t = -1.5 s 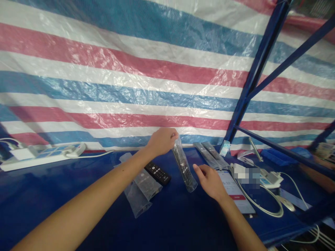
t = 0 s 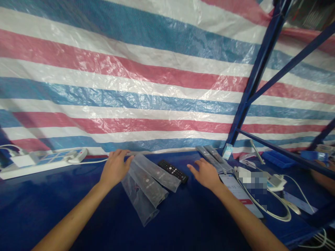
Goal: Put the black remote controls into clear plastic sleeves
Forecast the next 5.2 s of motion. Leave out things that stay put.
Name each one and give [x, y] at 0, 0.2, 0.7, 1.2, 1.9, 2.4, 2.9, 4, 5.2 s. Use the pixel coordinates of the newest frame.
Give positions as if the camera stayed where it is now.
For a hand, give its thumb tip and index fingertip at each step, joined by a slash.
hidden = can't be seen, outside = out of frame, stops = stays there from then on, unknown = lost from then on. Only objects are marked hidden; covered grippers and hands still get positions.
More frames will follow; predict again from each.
black remote control: [209, 158] [206, 154] [199, 162] [197, 174] [197, 169] [192, 169] [197, 165] [189, 164] [184, 167]
clear plastic sleeve: [209, 159] [206, 154] [200, 165] [197, 175] [195, 168] [190, 168] [196, 162] [196, 136] [169, 167]
left hand: [133, 156]/[132, 155] [126, 169]/[127, 167] [130, 172]/[133, 171] [181, 154]/[180, 155] [188, 158]/[186, 155] [183, 158]/[181, 156] [185, 141]/[187, 142] [201, 109]/[199, 114] [153, 147]/[152, 152]
right hand: [189, 164]/[194, 164] [208, 159]/[211, 158] [199, 169]/[205, 168] [200, 170]/[204, 177] [198, 172]/[203, 178] [196, 175]/[197, 178] [206, 167]/[205, 172] [186, 175]/[189, 167] [188, 173]/[193, 174]

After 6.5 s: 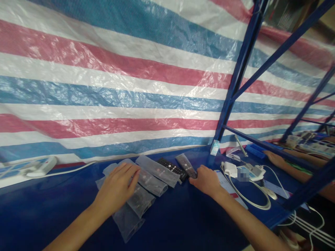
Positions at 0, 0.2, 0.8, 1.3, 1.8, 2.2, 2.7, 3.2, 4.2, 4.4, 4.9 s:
black remote control: [188, 167] [187, 167] [191, 170] [201, 170] [206, 164] [205, 167] [194, 166] [187, 161] [198, 162] [213, 161] [237, 211]
clear plastic sleeve: [187, 167] [187, 167] [192, 173] [202, 171] [206, 162] [203, 149] [193, 137] [168, 159] [167, 161] [192, 163] [193, 166]
left hand: [140, 171]/[142, 172] [163, 157]/[164, 159] [182, 158]/[179, 155] [192, 144]/[194, 143] [198, 140]/[202, 138] [197, 122]/[198, 123] [186, 104]/[186, 110] [146, 142]/[146, 147] [189, 160]/[190, 162] [199, 175]/[201, 175] [196, 183]/[198, 187]
right hand: [191, 176]/[197, 175] [192, 173]/[199, 175] [200, 165]/[201, 168] [209, 167]/[209, 171] [215, 174]/[214, 180] [202, 183]/[206, 177] [197, 178]/[200, 179] [193, 169]/[196, 168] [202, 171]/[207, 170] [217, 172]/[222, 175] [249, 230]/[255, 234]

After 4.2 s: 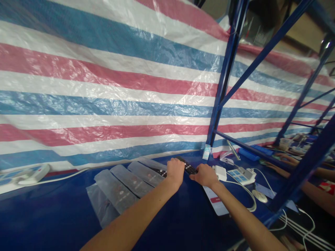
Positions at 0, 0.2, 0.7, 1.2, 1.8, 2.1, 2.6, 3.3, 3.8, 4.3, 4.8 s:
black remote control: [187, 167] [202, 166] [222, 217] [216, 223] [209, 219] [205, 215] [193, 192] [176, 178] [186, 155] [183, 159] [183, 159]
clear plastic sleeve: [156, 166] [180, 167] [181, 171] [183, 172] [183, 170] [185, 176] [187, 181] [184, 181] [192, 156] [196, 164] [196, 164]
left hand: [178, 165]/[180, 166] [187, 179]/[190, 179] [185, 187]/[187, 192] [186, 193]/[190, 195] [188, 200]/[195, 198] [189, 202]/[196, 202] [189, 212]/[198, 212] [178, 233]/[184, 234] [175, 231]/[181, 235] [173, 210]/[176, 211] [163, 187]/[166, 187]
right hand: [192, 175]/[197, 175] [205, 176]/[210, 179] [232, 232]/[238, 236] [228, 241]/[231, 244] [213, 230]/[216, 233] [209, 235]/[211, 223] [202, 206]/[203, 211] [183, 185]/[189, 182] [193, 160]/[197, 158] [182, 164]/[187, 160] [175, 185]/[180, 182]

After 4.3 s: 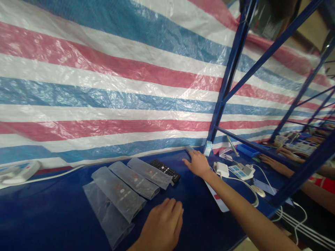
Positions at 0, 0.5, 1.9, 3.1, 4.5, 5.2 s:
black remote control: [165, 171] [169, 171] hidden [185, 197] [184, 155] [189, 160]
clear plastic sleeve: [150, 173] [146, 170] [178, 174] [178, 177] [184, 154] [190, 161]
left hand: [177, 208]/[180, 208] [166, 184]/[168, 184] [177, 192]/[180, 196] [181, 210]/[190, 207] [148, 199]/[149, 200] [139, 201]/[148, 197]
right hand: [184, 160]/[189, 156] [177, 181]/[183, 178] unknown

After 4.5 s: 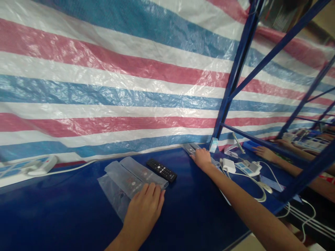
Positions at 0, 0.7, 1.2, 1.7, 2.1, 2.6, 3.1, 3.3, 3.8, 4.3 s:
black remote control: [162, 171] [166, 171] [205, 186] [204, 204] [203, 220] [192, 207] [180, 187] [177, 182] [172, 176] hidden
black remote control: [191, 151] [196, 157] stops
clear plastic sleeve: [143, 173] [144, 172] [173, 173] [173, 172] [170, 170] [166, 171] [175, 179] [176, 181] [173, 177] hidden
clear plastic sleeve: [190, 151] [197, 157] stops
left hand: [159, 191]/[160, 192] [151, 193]/[158, 190] [173, 197]/[179, 199] [176, 192]/[179, 197] [172, 195]/[177, 197] [175, 200]/[182, 200] [184, 207]/[191, 209] [186, 211]/[192, 209] [152, 197]/[152, 196] [146, 199]/[146, 202]
right hand: [190, 155]/[195, 153] [173, 180]/[179, 176] [212, 200]/[222, 206] unknown

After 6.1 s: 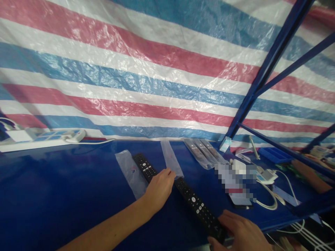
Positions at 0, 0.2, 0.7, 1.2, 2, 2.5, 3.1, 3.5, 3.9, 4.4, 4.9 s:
black remote control: [147, 170] [147, 170] [147, 170] [147, 170] [147, 170] [147, 170] [154, 169] [187, 182] [183, 202] [166, 187] [157, 178]
black remote control: [200, 208] [197, 204] [182, 185] [171, 172] [164, 163] [184, 149] [187, 153] stops
clear plastic sleeve: [131, 174] [131, 174] [131, 174] [131, 174] [131, 174] [131, 174] [128, 167] [151, 161] [152, 159] [151, 164] [151, 169]
clear plastic sleeve: [171, 159] [168, 159] [165, 161] [168, 166] [163, 161] [184, 148] [187, 154] stops
left hand: [172, 176]/[174, 181] [170, 178]/[174, 182] [171, 186]/[180, 185] [173, 192]/[182, 190] [144, 193]/[146, 194] [142, 191]/[142, 195] [130, 192]/[138, 193] [149, 180]/[156, 182] [153, 179]/[158, 182] [157, 192]/[167, 190] [159, 196]/[166, 196]
right hand: [213, 235]/[215, 231] [209, 227]/[213, 228] [187, 202]/[193, 202] [182, 183]/[188, 188] [167, 171]/[175, 169] [179, 153]/[186, 152] [161, 180]/[169, 177] [194, 194]/[202, 199] [194, 225]/[195, 216] [172, 202]/[177, 201] [171, 193]/[177, 196]

